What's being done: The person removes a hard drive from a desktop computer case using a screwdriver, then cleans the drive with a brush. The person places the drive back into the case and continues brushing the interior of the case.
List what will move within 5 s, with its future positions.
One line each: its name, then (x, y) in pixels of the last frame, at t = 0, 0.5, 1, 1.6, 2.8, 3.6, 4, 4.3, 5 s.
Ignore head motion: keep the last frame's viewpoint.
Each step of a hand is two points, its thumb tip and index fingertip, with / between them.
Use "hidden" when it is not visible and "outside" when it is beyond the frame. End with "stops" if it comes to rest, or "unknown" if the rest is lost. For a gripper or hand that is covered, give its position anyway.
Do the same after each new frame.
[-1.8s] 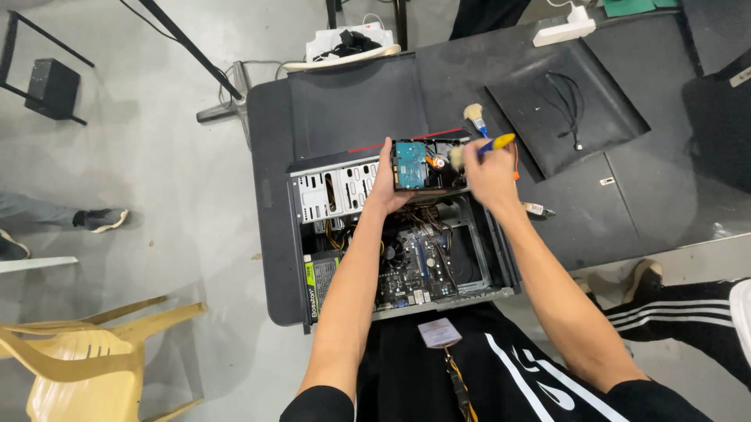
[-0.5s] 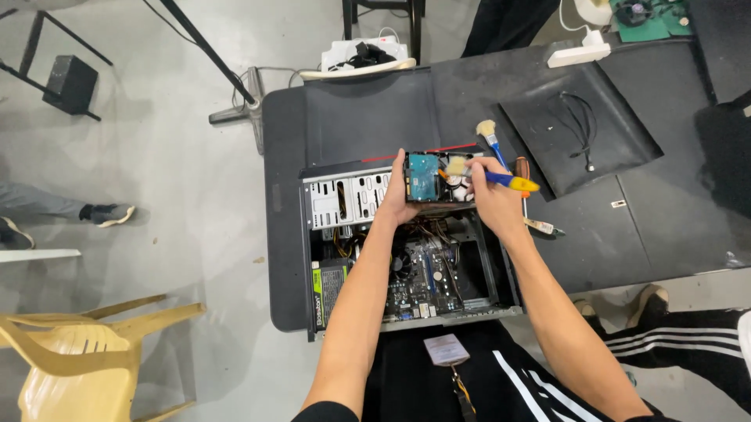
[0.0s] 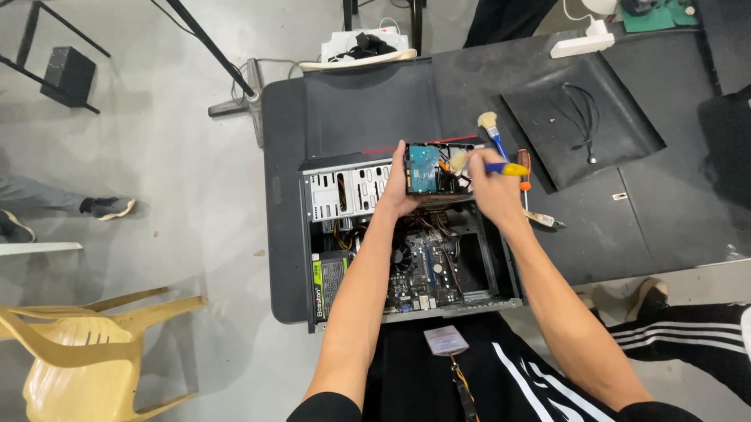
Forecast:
black hard drive with teal circuit board: (441, 169) (441, 170) (442, 170) (436, 210) (444, 255) (458, 223) (462, 223) (469, 225) (467, 208)
paintbrush with blue and yellow handle: (489, 168) (482, 175) (498, 184) (498, 178) (535, 225) (520, 211) stops
left hand: (403, 137)/(439, 156) (406, 138)/(439, 156) (415, 135)/(442, 144) (415, 143)/(442, 140) (413, 242)/(419, 242) (446, 232)/(442, 220) (453, 240)/(441, 221) (460, 243)/(446, 223) (459, 216)/(445, 198)
right hand: (476, 156)/(466, 162) (458, 163)/(453, 169) (469, 162)/(467, 182) (472, 167)/(466, 167) (537, 238)/(528, 216) (462, 235)/(468, 239) (474, 237)/(477, 231) (486, 234)/(490, 229) (490, 202)/(482, 204)

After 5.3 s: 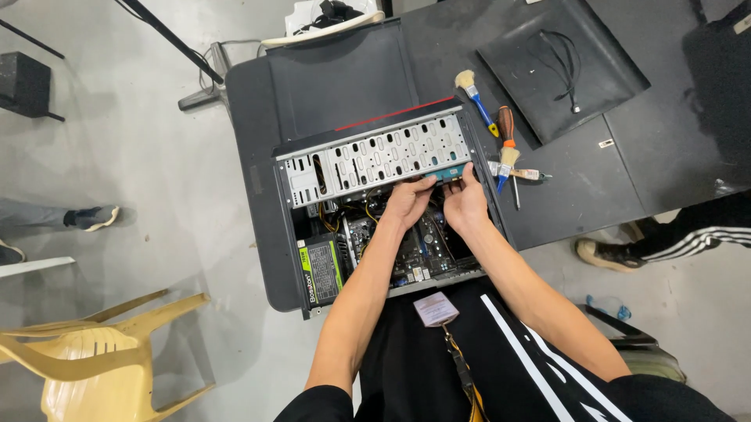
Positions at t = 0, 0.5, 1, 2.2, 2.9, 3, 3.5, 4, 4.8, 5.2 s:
black hard drive with teal circuit board: (447, 171) (449, 169) (449, 168) (450, 168) (450, 168) (450, 168) (450, 169) (449, 167) (445, 177) (438, 215)
left hand: (442, 178)/(427, 159) (439, 171)/(426, 155) (437, 172)/(427, 159) (438, 173)/(427, 158) (437, 174)/(428, 161) (436, 174)/(427, 160) (437, 175)/(428, 160) (438, 172)/(426, 156) (438, 194)/(418, 177) (431, 234)/(415, 218)
right hand: (469, 157)/(460, 159) (463, 165)/(464, 165) (460, 174)/(463, 171) (460, 170)/(462, 169) (460, 171)/(462, 168) (459, 172)/(462, 170) (460, 172)/(462, 169) (459, 170)/(462, 168) (459, 186)/(459, 182) (467, 231)/(463, 227)

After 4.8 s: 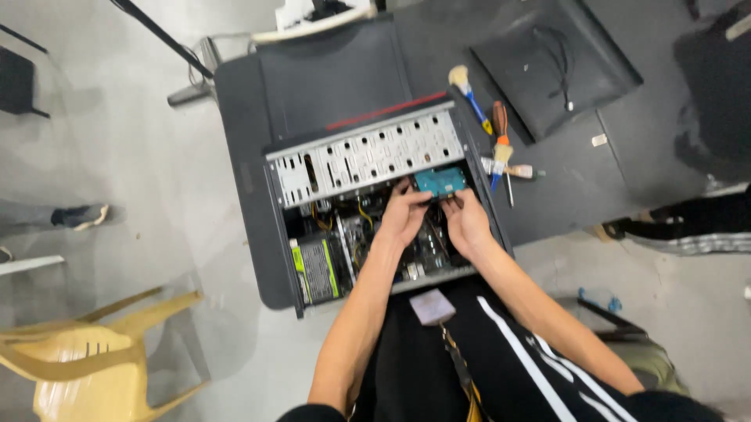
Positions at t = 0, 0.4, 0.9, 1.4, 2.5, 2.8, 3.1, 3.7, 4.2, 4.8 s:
black hard drive with teal circuit board: (440, 178) (432, 217) (415, 200) (420, 151) (422, 161) (413, 172) (421, 142) (420, 153) stops
paintbrush with blue and yellow handle: (499, 169) (499, 169) (487, 174) (541, 151) (410, 121) (406, 138) (408, 173) (451, 122) (412, 114) (438, 121)
left hand: (433, 196)/(412, 178) (425, 236)/(409, 219) (404, 212)/(390, 197) (414, 156)/(388, 153) (435, 195)/(391, 128) (434, 195)/(392, 127) (421, 188)/(392, 128) (432, 196)/(392, 127) stops
right hand: (453, 187)/(453, 183) (461, 234)/(458, 229) (489, 194)/(491, 191) (555, 175)/(553, 156) (403, 108)/(419, 110) (388, 141)/(402, 145) (393, 181)/(405, 181) (452, 113)/(456, 120) (409, 98)/(427, 107) (432, 126)/(435, 123)

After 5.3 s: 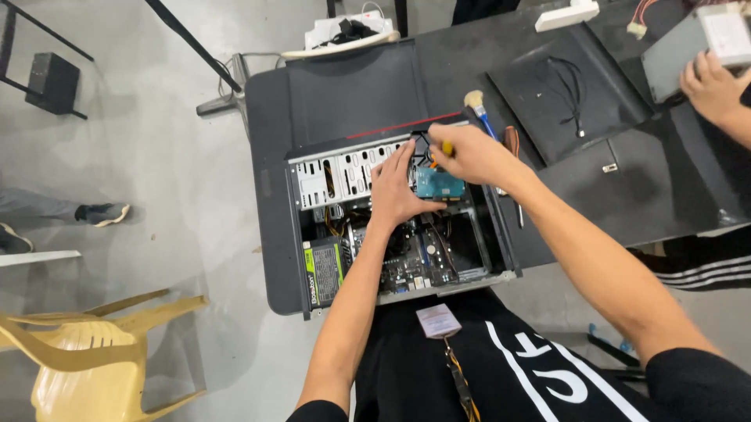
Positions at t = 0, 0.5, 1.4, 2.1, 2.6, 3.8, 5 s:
paintbrush with blue and yellow handle: (445, 150) (471, 131) (447, 133) (421, 138) (424, 150) (430, 146) (481, 175)
left hand: (446, 207)/(413, 140) (446, 209)/(412, 138) (470, 196)/(428, 132) (454, 195)/(403, 136) (448, 209)/(401, 137) (449, 207)/(402, 144) (449, 205)/(401, 144)
right hand: (438, 154)/(443, 149) (462, 122)/(475, 123) (439, 130)/(448, 131) (410, 127)/(423, 128) (412, 145)/(423, 146) (426, 129)/(440, 138) (478, 151)/(482, 159)

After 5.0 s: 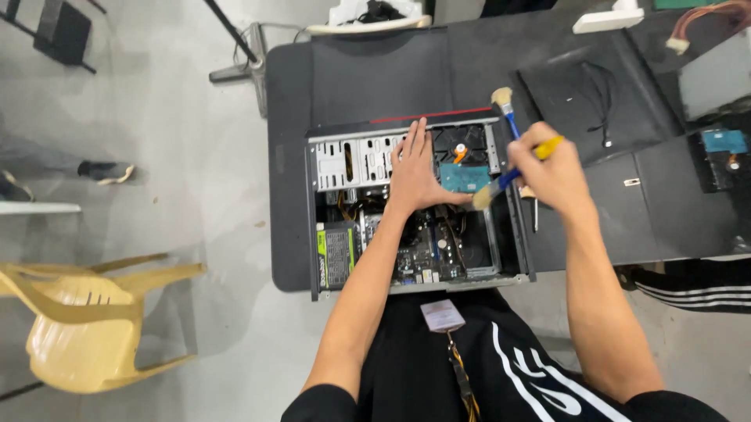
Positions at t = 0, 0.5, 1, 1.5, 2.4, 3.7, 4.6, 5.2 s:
black hard drive with teal circuit board: (461, 159) (463, 161) (463, 161) (464, 161) (464, 160) (461, 166) (456, 172) (457, 178)
paintbrush with blue and yellow handle: (514, 173) (488, 152) (493, 144) (496, 145) (495, 137) (467, 130) (460, 138) (454, 124)
left hand: (473, 200)/(430, 132) (474, 200)/(431, 133) (474, 199)/(432, 133) (474, 200)/(432, 133) (471, 203)/(434, 128) (458, 203)/(435, 126) stops
right hand: (515, 148)/(518, 157) (485, 139)/(499, 149) (485, 131)/(501, 137) (488, 133)/(503, 141) (482, 136)/(490, 135) (450, 145)/(453, 143) (441, 145)/(444, 147) (436, 132)/(444, 141)

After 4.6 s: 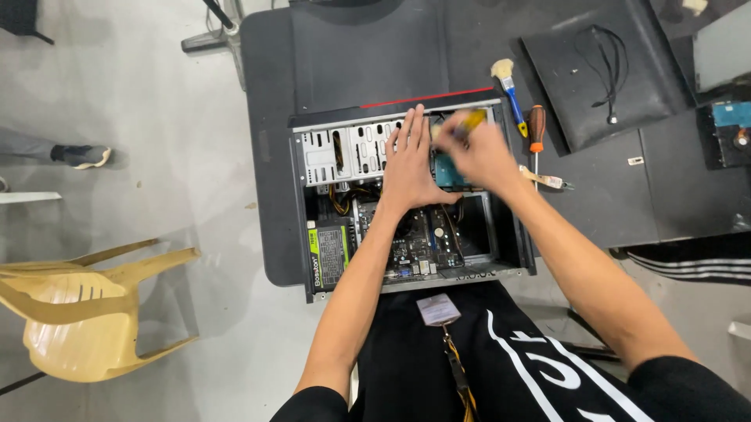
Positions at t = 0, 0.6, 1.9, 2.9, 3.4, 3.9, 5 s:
black hard drive with teal circuit board: (453, 164) (454, 170) (459, 152) (454, 155) (459, 152) (451, 153) (518, 187)
paintbrush with blue and yellow handle: (458, 129) (451, 116) (507, 109) (480, 153) (491, 174) (487, 149) (599, 228)
left hand: (458, 196)/(428, 119) (457, 197)/(428, 121) (457, 197)/(430, 117) (456, 200)/(429, 121) (458, 196)/(431, 120) (453, 197)/(429, 119) (488, 226)/(536, 149)
right hand: (437, 137)/(440, 139) (431, 123)/(440, 133) (480, 116)/(481, 118) (456, 174)/(470, 167) (455, 193)/(460, 188) (450, 156)/(458, 159) (525, 156)/(530, 144)

